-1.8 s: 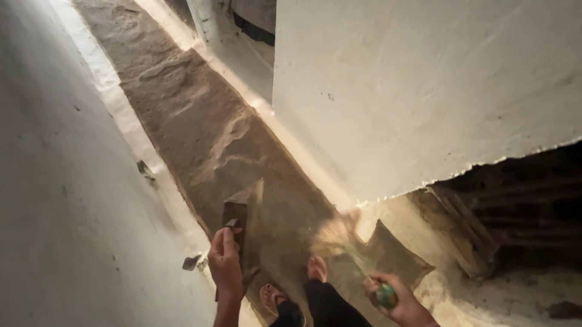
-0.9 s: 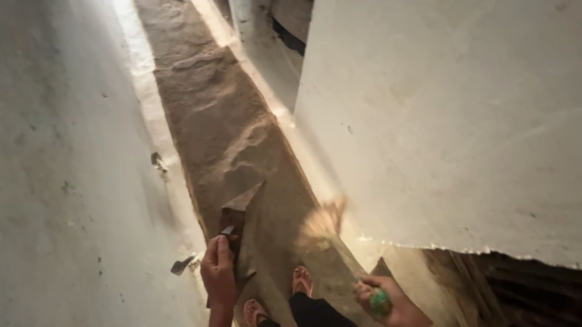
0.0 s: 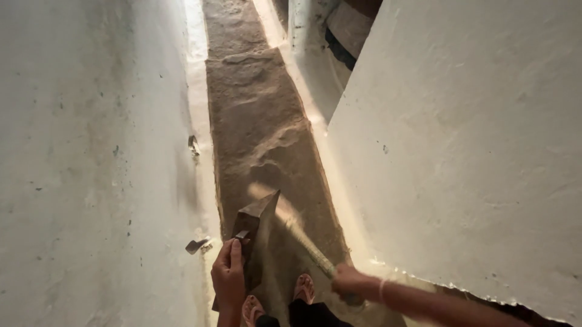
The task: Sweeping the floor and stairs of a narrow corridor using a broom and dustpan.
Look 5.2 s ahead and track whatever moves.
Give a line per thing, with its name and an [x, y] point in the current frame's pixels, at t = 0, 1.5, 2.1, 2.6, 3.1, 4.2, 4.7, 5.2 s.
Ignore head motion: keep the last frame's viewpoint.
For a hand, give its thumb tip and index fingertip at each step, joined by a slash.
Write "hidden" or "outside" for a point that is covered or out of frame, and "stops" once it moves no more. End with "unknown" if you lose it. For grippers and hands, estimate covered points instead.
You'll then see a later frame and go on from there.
short straw broom with green handle: [304, 240] [259, 195] [237, 230] [232, 224] [241, 177] [230, 161] [258, 145] [264, 164]
dark metal dustpan: [249, 245] [175, 227] [164, 218] [158, 241] [174, 234] [173, 201] [183, 179] [188, 171]
left hand: [236, 241]/[243, 240] [150, 221]/[165, 220] [131, 217]/[146, 215] [136, 243]/[147, 240] [149, 246]/[160, 243] [155, 203]/[165, 202] [170, 185]/[177, 182] [177, 169]/[183, 169]
right hand: [329, 279]/[329, 276] [282, 226]/[283, 226] [254, 242]/[261, 238] [270, 231]/[264, 228] [259, 195]/[261, 194] [264, 172]/[263, 169] [282, 161]/[281, 162] [298, 160]/[295, 163]

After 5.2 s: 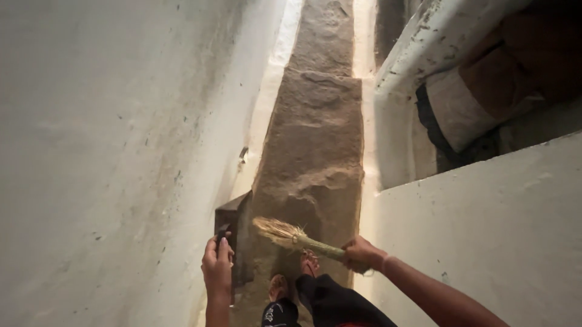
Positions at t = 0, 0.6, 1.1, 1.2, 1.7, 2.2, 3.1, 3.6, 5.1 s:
short straw broom with green handle: [307, 243] [328, 228] [344, 212] [346, 213] [360, 227] [362, 238] [374, 292] [362, 269] [367, 275]
dark metal dustpan: [234, 243] [255, 241] [259, 226] [259, 224] [258, 219] [262, 196] [311, 185] [325, 198] [332, 211]
left hand: [225, 239]/[230, 236] [246, 227]/[242, 220] [256, 221]/[251, 210] [257, 220]/[251, 209] [256, 213]/[252, 204] [263, 188]/[262, 181] [312, 178]/[314, 173] [323, 201]/[325, 195] [327, 206]/[329, 204]
right hand: [344, 258]/[340, 256] [364, 267]/[360, 253] [367, 243]/[366, 241] [372, 251]/[369, 246] [390, 245]/[389, 247] [405, 261]/[400, 252] outside [359, 286]/[357, 289] [367, 280]/[369, 275]

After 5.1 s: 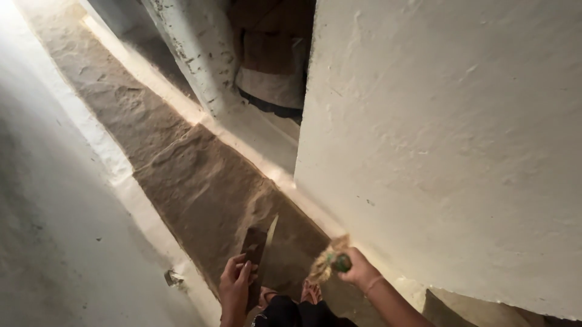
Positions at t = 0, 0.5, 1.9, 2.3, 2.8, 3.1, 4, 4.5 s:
short straw broom with green handle: [331, 260] [345, 259] [357, 292] [366, 298] [323, 260] [316, 251] [289, 227] [263, 228]
dark metal dustpan: [256, 259] [254, 258] [282, 254] [252, 239] [232, 212] [211, 216] [174, 211] [147, 190]
left hand: [248, 261]/[249, 257] [243, 255]/[243, 250] [269, 246]/[269, 244] [251, 232]/[249, 227] [217, 201]/[220, 195] [203, 198]/[206, 192] [162, 199]/[165, 189] [142, 173]/[140, 166]
right hand: [334, 263]/[333, 258] [371, 284]/[371, 291] [350, 315]/[348, 319] outside [325, 281]/[326, 288] [343, 290]/[336, 293] [318, 257]/[319, 261] [285, 249]/[284, 252]

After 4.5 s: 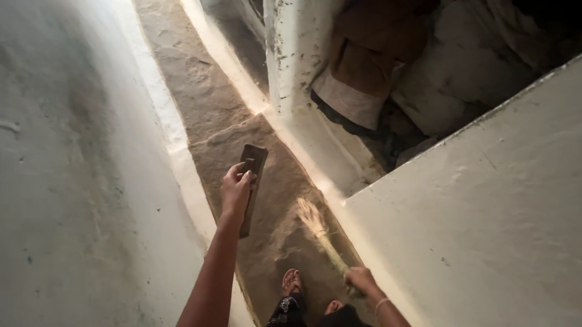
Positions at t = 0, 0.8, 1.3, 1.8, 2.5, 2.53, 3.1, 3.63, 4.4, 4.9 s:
short straw broom with green handle: [328, 247] [322, 215] [348, 193] [339, 186] [327, 171] [329, 170] [336, 161] [322, 158] [332, 130] [317, 132]
dark metal dustpan: [248, 189] [262, 205] [266, 213] [273, 211] [260, 191] [259, 187] [245, 162] [235, 152] [248, 139] [245, 134]
left hand: [249, 172]/[246, 163] [253, 185]/[248, 179] [257, 198]/[249, 195] [259, 199]/[252, 195] [251, 174]/[246, 171] [250, 171]/[245, 168] [241, 151]/[238, 148] [234, 148]/[230, 145] [246, 129]/[242, 128] [248, 131]/[243, 131]
right hand: [348, 276]/[346, 279] [349, 229]/[349, 233] [360, 217]/[360, 220] [368, 201]/[365, 203] [358, 184]/[354, 187] [358, 186]/[355, 187] [355, 169]/[354, 172] [334, 170]/[334, 170] [343, 141]/[343, 144] [354, 133]/[354, 138]

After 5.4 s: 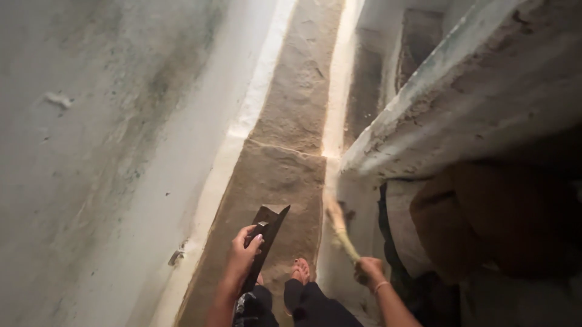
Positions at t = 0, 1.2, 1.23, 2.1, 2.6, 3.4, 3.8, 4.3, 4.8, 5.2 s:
short straw broom with green handle: [345, 240] [355, 208] [353, 206] [325, 160] [294, 149] [316, 230] [295, 222] [300, 224] [288, 214] [294, 195]
dark metal dustpan: [261, 243] [259, 182] [259, 181] [246, 178] [258, 192] [274, 264] [287, 295] [287, 283] [286, 290] [274, 272]
left hand: [260, 237]/[258, 227] [267, 176]/[264, 171] [267, 174]/[264, 169] [252, 173]/[250, 170] [254, 186]/[250, 186] [270, 276]/[264, 276] [279, 300]/[271, 302] [283, 296]/[274, 296] [278, 294]/[269, 296] [269, 282]/[261, 283]
right hand: [359, 263]/[358, 264] [371, 233]/[369, 232] [365, 229]/[365, 229] [333, 173]/[333, 175] [330, 163]/[333, 165] [334, 213]/[335, 210] [332, 222]/[339, 223] [317, 203]/[319, 201] [321, 205]/[323, 207] [313, 176]/[317, 175]

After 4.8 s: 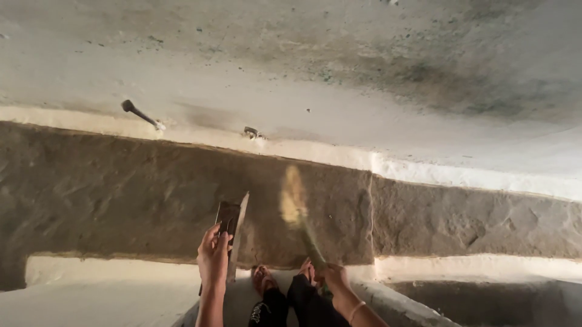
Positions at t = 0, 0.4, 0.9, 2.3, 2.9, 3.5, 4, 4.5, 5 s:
short straw broom with green handle: [303, 232] [323, 235] [312, 215] [275, 176] [264, 165] [331, 172] [326, 166] [399, 183] [359, 200]
dark metal dustpan: [228, 242] [245, 225] [253, 222] [207, 221] [226, 198] [232, 187] [270, 185] [297, 189] [322, 192]
left hand: [224, 234]/[222, 225] [235, 222]/[233, 214] [245, 216]/[242, 209] [196, 223]/[194, 217] [215, 197]/[215, 192] [237, 181]/[234, 179] [263, 177]/[261, 176] [295, 182]/[290, 181] [317, 180]/[313, 177]
right hand: [320, 269]/[318, 272] [349, 254]/[351, 259] [332, 243]/[330, 251] [300, 191]/[302, 192] [286, 180]/[286, 182] [337, 187]/[340, 192] [349, 181]/[350, 183] [396, 204]/[392, 207] [382, 219]/[383, 222]

